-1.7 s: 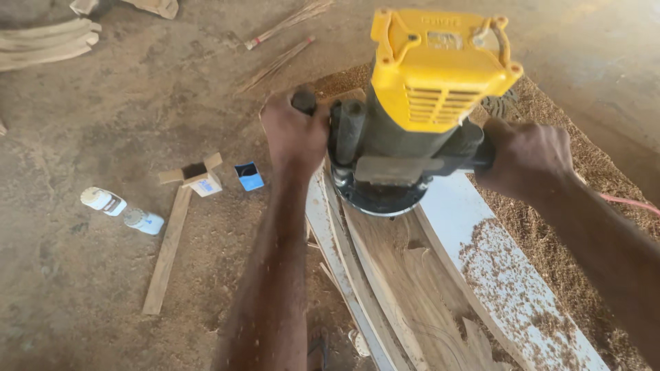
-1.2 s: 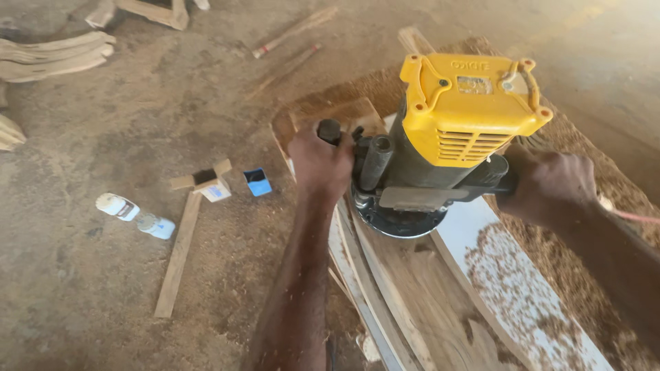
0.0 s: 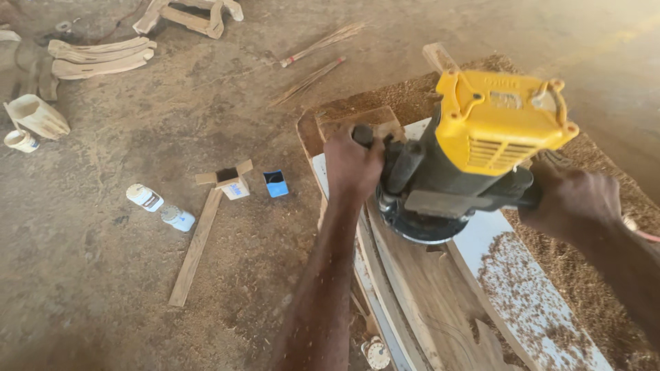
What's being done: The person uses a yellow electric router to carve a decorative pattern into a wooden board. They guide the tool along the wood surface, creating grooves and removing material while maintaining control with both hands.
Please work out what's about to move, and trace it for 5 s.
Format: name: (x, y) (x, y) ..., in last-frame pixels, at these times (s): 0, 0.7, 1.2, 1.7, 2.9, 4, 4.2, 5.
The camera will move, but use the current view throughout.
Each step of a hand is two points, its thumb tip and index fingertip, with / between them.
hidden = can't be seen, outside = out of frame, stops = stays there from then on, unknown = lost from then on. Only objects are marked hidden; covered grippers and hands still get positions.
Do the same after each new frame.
yellow and black electric router: (468, 157) (429, 121) (457, 160) (425, 114) (449, 127) (441, 116) (447, 122) (466, 143)
left hand: (374, 138)/(366, 140) (355, 109)/(347, 110) (375, 134)/(367, 136) (351, 102)/(345, 110) (363, 112)/(358, 116) (360, 102)/(355, 105) (365, 106)/(358, 105) (378, 121)/(371, 121)
right hand: (527, 196)/(530, 184) (492, 165)/(498, 157) (521, 195)/(532, 195) (491, 162)/(497, 156) (506, 170)/(513, 163) (496, 164)/(505, 159) (503, 170)/(513, 163) (521, 192)/(528, 178)

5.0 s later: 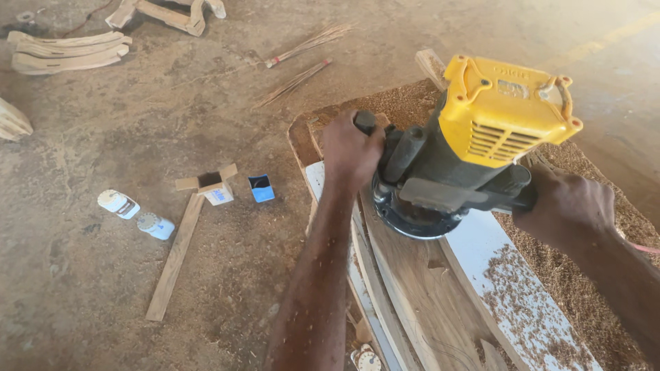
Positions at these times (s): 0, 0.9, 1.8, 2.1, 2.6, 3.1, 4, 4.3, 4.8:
yellow and black electric router: (469, 150) (464, 133) (450, 131) (447, 120) (452, 127) (455, 119) (441, 124) (439, 125) (442, 139)
left hand: (378, 127)/(370, 126) (373, 109)/(365, 111) (367, 108)/(361, 113) (368, 97)/(359, 103) (368, 102)/(361, 110) (367, 97)/(359, 101) (351, 103)/(345, 105) (348, 103)/(341, 105) (347, 118)/(337, 115)
right hand: (522, 201)/(529, 187) (512, 187)/(528, 185) (502, 192)/(514, 183) (496, 187)/(507, 176) (501, 187)/(512, 185) (504, 175)/(520, 177) (495, 179)/(507, 175) (491, 178)/(506, 173) (495, 184)/(501, 180)

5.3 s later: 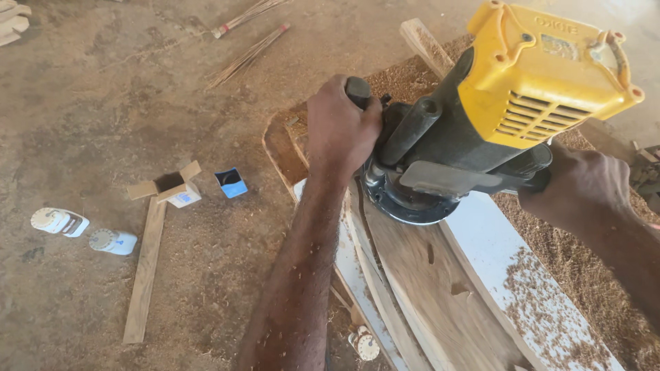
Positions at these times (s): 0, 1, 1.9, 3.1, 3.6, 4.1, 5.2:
yellow and black electric router: (489, 122) (455, 149) (476, 121) (468, 121) (469, 122) (478, 119) (471, 121)
left hand: (374, 98)/(360, 95) (364, 136)/(352, 125) (369, 106)/(358, 110) (350, 114)/(344, 124) (345, 122)/(340, 128) (367, 111)/(358, 110) (350, 122)/(341, 124)
right hand: (527, 187)/(547, 166) (517, 183)/(525, 178) (521, 174)/(532, 152) (520, 163)/(538, 158) (512, 161)/(525, 143) (519, 162)/(526, 151) (507, 152)/(512, 127)

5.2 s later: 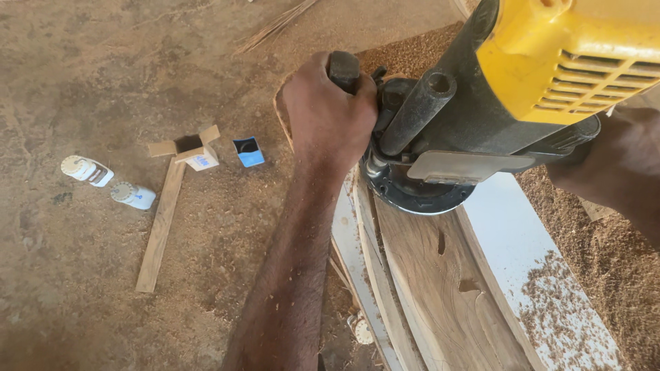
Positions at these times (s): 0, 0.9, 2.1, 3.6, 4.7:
yellow and black electric router: (510, 93) (508, 105) (507, 129) (510, 155) (523, 180)
left hand: (359, 78)/(349, 81) (351, 89)/(343, 96) (343, 113)/(339, 119) (350, 140)/(343, 151) (362, 167)/(353, 171)
right hand: (549, 140)/(560, 110) (552, 147)/(557, 105) (553, 153)/(561, 114) (566, 167)/(573, 131) (574, 178)/(581, 142)

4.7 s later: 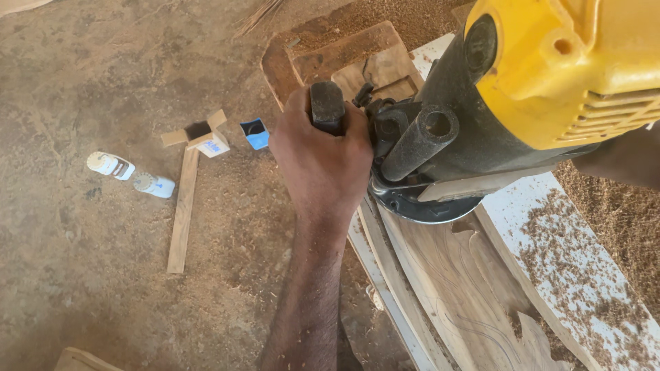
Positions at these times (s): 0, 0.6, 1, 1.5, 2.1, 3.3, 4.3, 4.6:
yellow and black electric router: (518, 109) (536, 134) (541, 143) (541, 152) (547, 143) (508, 66) (522, 82) (524, 89)
left hand: (346, 108)/(337, 114) (349, 130)/(343, 133) (352, 139)/(344, 144) (350, 146)/(344, 151) (352, 139)/(346, 144) (340, 85)/(332, 93) (346, 102)/(340, 112) (347, 107)/(341, 119)
right hand: (581, 107)/(588, 67) (587, 118)/(595, 79) (588, 119)/(595, 82) (592, 120)/(599, 83) (588, 120)/(594, 84) (582, 90)/(609, 83) (583, 109)/(588, 70) (588, 121)/(592, 69)

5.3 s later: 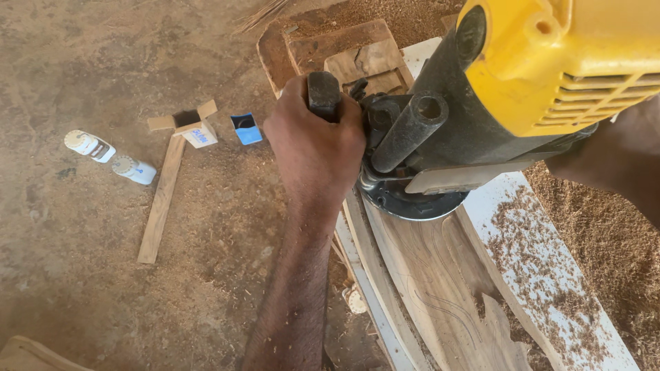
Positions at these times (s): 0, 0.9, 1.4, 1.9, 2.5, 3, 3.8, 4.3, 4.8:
yellow and black electric router: (505, 103) (507, 122) (498, 139) (501, 137) (500, 50) (480, 79) (501, 11) (488, 18) (467, 17)
left hand: (340, 99)/(333, 102) (341, 110)/(333, 110) (337, 124)/(329, 125) (338, 123)/(330, 124) (349, 52)/(333, 49) (345, 68)/(334, 65) outside outside outside

